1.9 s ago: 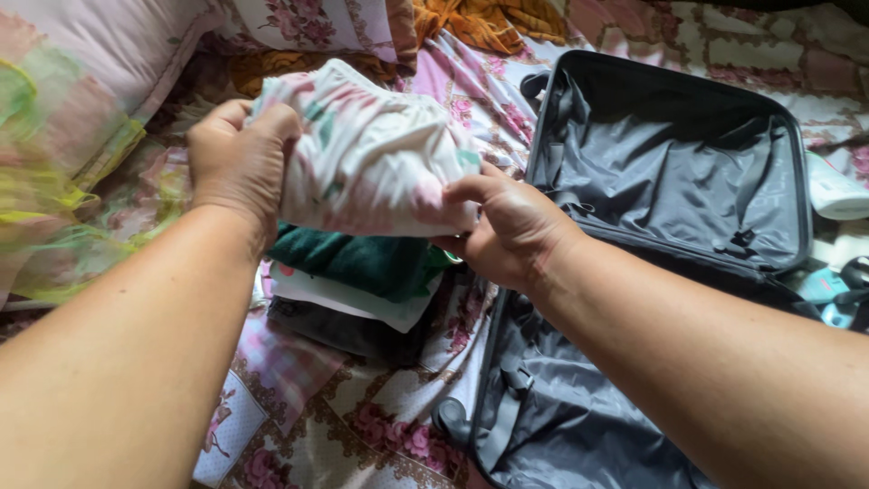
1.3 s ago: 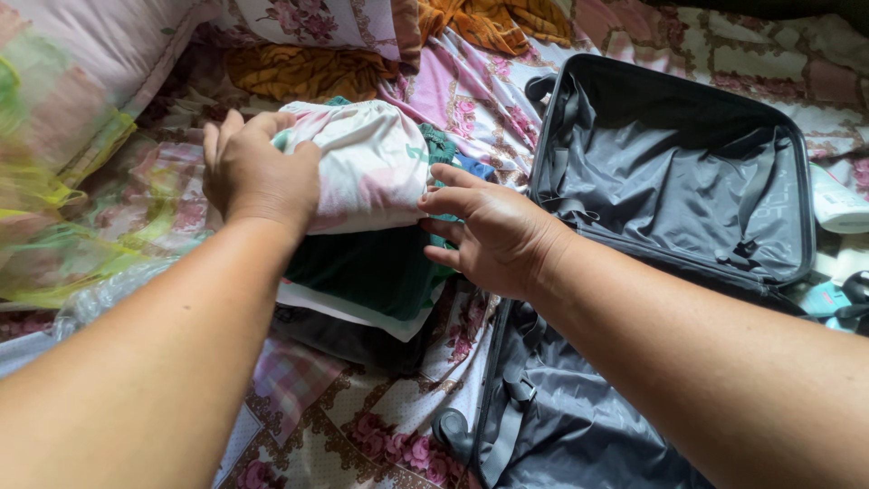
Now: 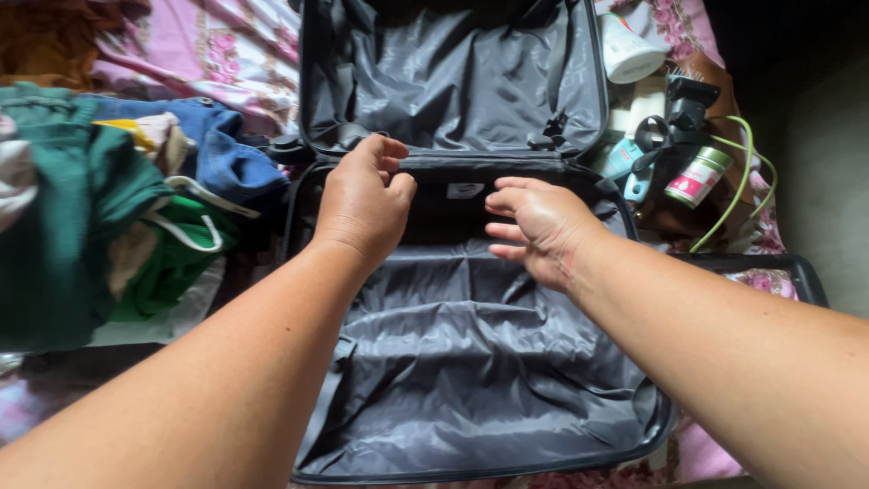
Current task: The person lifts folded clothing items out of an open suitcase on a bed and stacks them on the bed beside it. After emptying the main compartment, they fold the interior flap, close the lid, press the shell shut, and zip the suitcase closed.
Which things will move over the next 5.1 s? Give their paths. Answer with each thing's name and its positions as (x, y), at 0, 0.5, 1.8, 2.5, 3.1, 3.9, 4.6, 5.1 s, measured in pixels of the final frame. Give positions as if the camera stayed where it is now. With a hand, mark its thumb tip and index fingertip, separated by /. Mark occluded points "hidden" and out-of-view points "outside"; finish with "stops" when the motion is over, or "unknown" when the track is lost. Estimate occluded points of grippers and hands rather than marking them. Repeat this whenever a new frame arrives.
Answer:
left hand: (406, 178)/(402, 155) (477, 201)/(475, 180) (467, 239)/(463, 220) (497, 235)/(495, 221) (405, 262)/(399, 263) (286, 330)/(283, 308) (310, 215)/(301, 205) (327, 152)/(307, 141)
right hand: (488, 202)/(492, 184) (577, 249)/(592, 248) (625, 255)/(629, 255) (490, 284)/(467, 281) (509, 290)/(508, 255) (428, 324)/(416, 282) (411, 252)/(402, 196) (450, 215)/(449, 148)

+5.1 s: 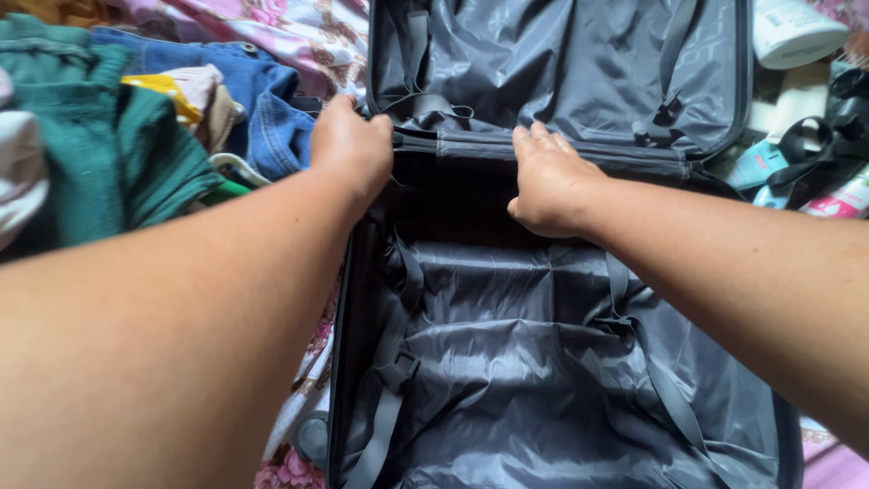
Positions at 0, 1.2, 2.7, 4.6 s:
black hard-shell suitcase: (557, 244) (534, 238) (527, 256) (546, 219)
left hand: (381, 118)/(356, 102) (373, 83)/(365, 70) (342, 91)/(347, 94) (300, 70)/(293, 65)
right hand: (516, 206)/(523, 125) (520, 250)/(512, 149) (512, 269)/(500, 161) outside

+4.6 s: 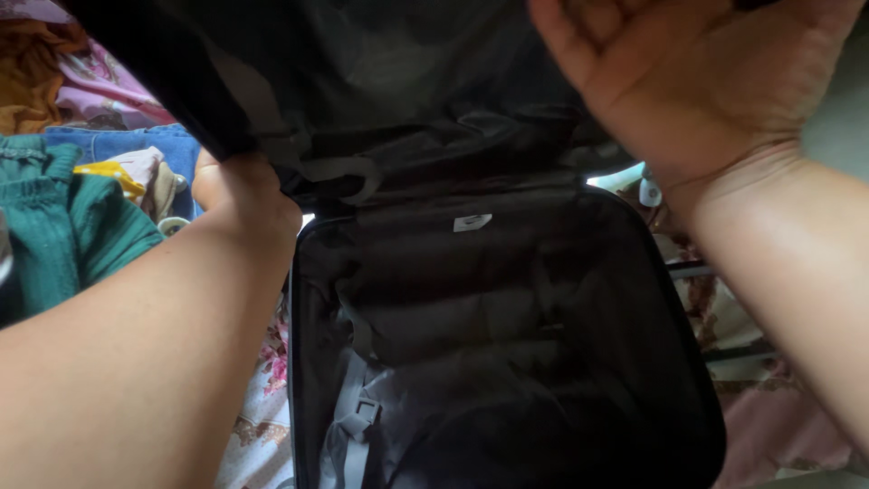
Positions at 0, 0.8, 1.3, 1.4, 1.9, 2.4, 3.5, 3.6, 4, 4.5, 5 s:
black hard-shell suitcase: (475, 238) (488, 265) (474, 259) (474, 259) (474, 259) (478, 268) (473, 266) (473, 266) (473, 250) (476, 236) (479, 255)
left hand: (243, 141)/(237, 137) (342, 132)/(346, 142) (325, 165)/(327, 169) (322, 165)/(323, 167) (295, 140)/(282, 144) (298, 103)/(270, 118) (254, 109)/(235, 91) (253, 106)/(235, 85) (254, 107)/(241, 80) (242, 165)/(218, 149) (213, 210)/(222, 206)
right hand: outside outside (587, 66)/(545, 69) (569, 74)/(532, 75) (480, 124)/(475, 137) (463, 248)/(460, 180) (470, 280)/(458, 181) (470, 277)/(459, 182) (498, 114)/(462, 111) outside (828, 36)/(717, 41)

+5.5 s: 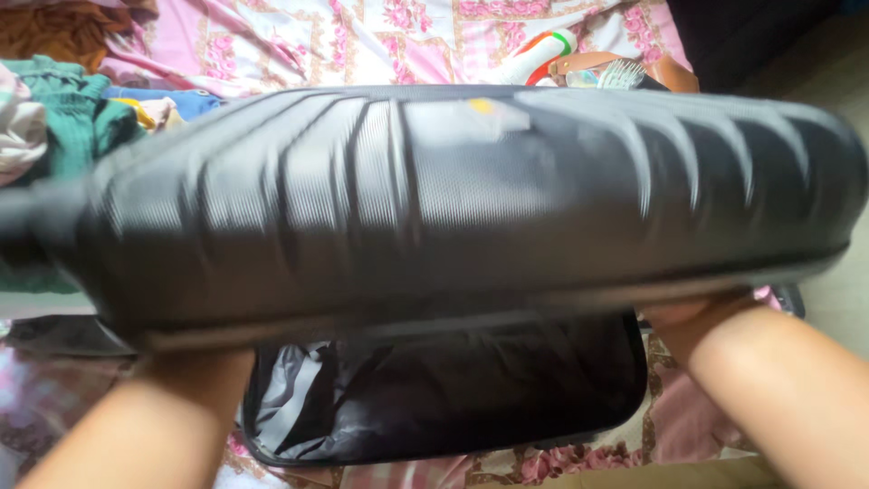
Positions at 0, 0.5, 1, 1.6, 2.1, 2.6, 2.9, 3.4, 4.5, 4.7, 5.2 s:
black hard-shell suitcase: (448, 251) (483, 266) (480, 264) (439, 270) (425, 276) (408, 299) (403, 318) (402, 341) (412, 359) stops
left hand: (202, 165)/(240, 155) (149, 326)/(206, 303) (202, 385)/(243, 346) (151, 437)/(160, 428) (355, 267)/(318, 215) (466, 238)/(431, 173) (498, 209)/(465, 145) (534, 184)/(488, 127) (540, 188)/(494, 133) (536, 185)/(493, 134) (543, 176)/(484, 137)
right hand: (684, 146)/(613, 148) (633, 309)/(598, 310) (639, 370)/(620, 373) (682, 314)/(700, 313) (541, 270)/(568, 217) (528, 213)/(546, 162) (531, 180)/(546, 142) (532, 145)/(533, 165) (551, 178)/(560, 190) (554, 181)/(564, 192) (529, 168)/(549, 160)

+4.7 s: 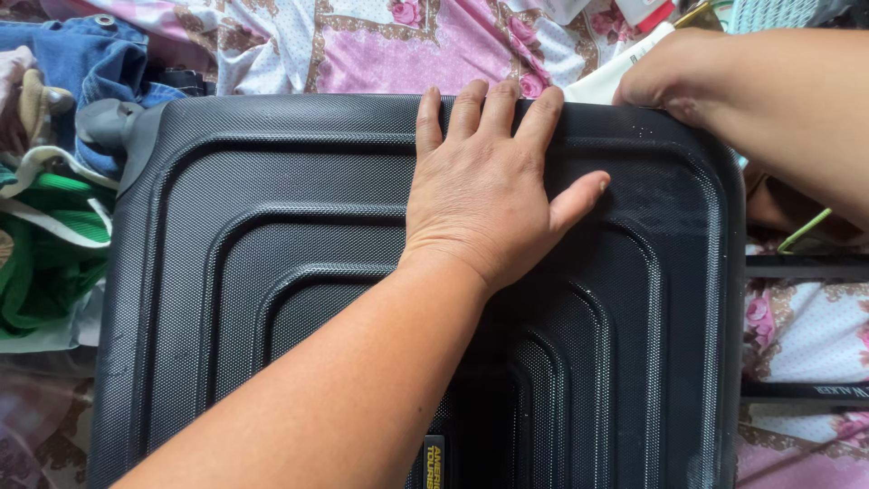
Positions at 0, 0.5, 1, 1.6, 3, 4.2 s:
black hard-shell suitcase: (421, 340) (421, 340) (421, 348) (410, 350) (400, 342) (378, 323)
left hand: (605, 179)/(546, 83) (620, 161)/(531, 81) (649, 195)/(524, 134) (663, 211)/(530, 149) (644, 209)/(514, 142) (647, 194)/(544, 131)
right hand: (635, 138)/(647, 151) (600, 120)/(634, 104) (640, 129)/(661, 148) (644, 125)/(654, 124) (707, 168)/(703, 175) (709, 203)/(684, 183)

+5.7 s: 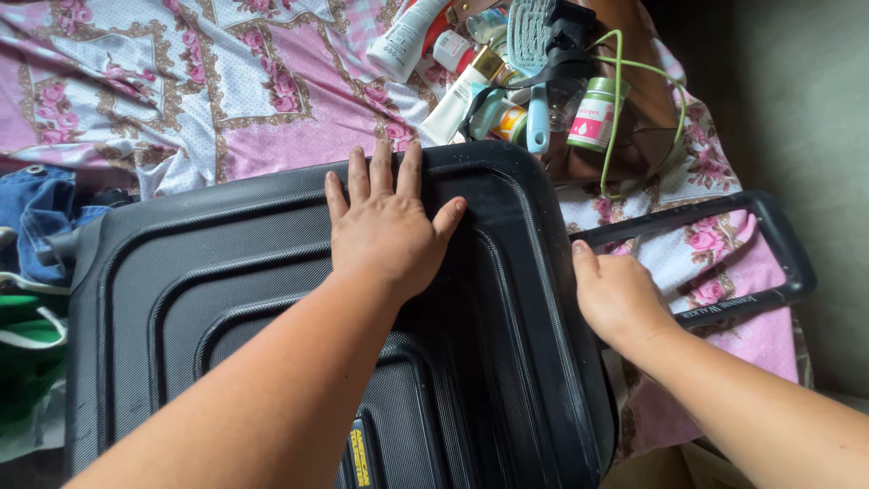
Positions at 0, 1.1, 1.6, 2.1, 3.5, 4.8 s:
black hard-shell suitcase: (339, 350) (365, 338) (378, 342) (366, 352) (370, 358) (367, 379)
left hand: (462, 201)/(406, 138) (472, 217)/(396, 131) (483, 225)/(404, 136) (506, 232)/(401, 131) (516, 248)/(413, 130) (522, 202)/(429, 152)
right hand: (575, 240)/(583, 284) (587, 220)/(541, 268) (599, 231)/(579, 267) (557, 212)/(542, 174) (591, 202)/(565, 180) (615, 227)/(583, 216)

